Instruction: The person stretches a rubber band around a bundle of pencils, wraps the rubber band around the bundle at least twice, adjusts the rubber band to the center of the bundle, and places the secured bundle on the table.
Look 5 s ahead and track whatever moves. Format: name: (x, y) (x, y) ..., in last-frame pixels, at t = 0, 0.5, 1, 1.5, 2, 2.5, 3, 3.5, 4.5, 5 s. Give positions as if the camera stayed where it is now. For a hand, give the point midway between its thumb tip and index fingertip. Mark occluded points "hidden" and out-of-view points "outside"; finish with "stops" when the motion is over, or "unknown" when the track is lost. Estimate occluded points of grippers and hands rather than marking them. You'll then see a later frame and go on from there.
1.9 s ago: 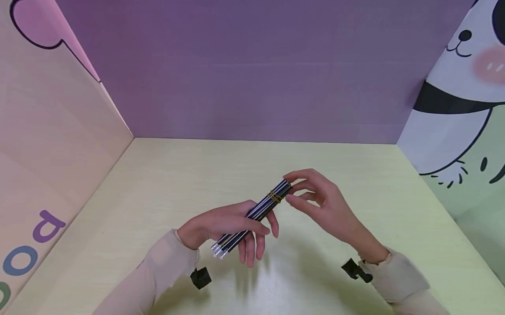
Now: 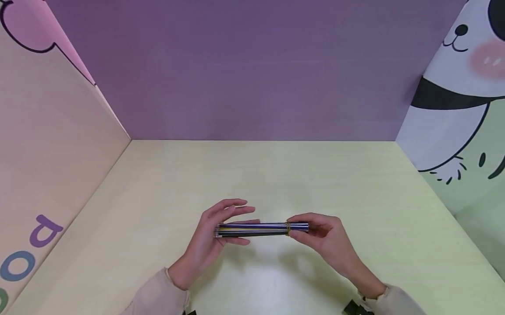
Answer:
bundle of striped pencils with rubber band: (263, 229) (264, 226) (272, 234) (275, 239) (273, 230) (271, 225) (276, 249) (274, 240) (275, 228) (278, 199)
left hand: (237, 205) (232, 200) (237, 200) (245, 210) (241, 207) (238, 205) (253, 220) (248, 214) (249, 226) (254, 205)
right hand: (280, 228) (283, 225) (278, 232) (274, 238) (282, 231) (284, 220) (275, 248) (277, 243) (280, 227) (289, 201)

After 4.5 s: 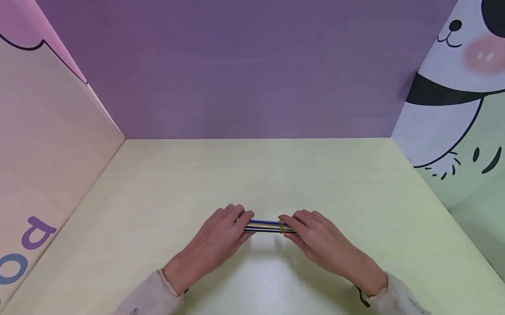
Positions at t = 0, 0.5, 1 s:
bundle of striped pencils with rubber band: (271, 227) (274, 197) (275, 198)
left hand: (245, 225) (250, 204) (247, 204)
right hand: (276, 225) (285, 199) (285, 200)

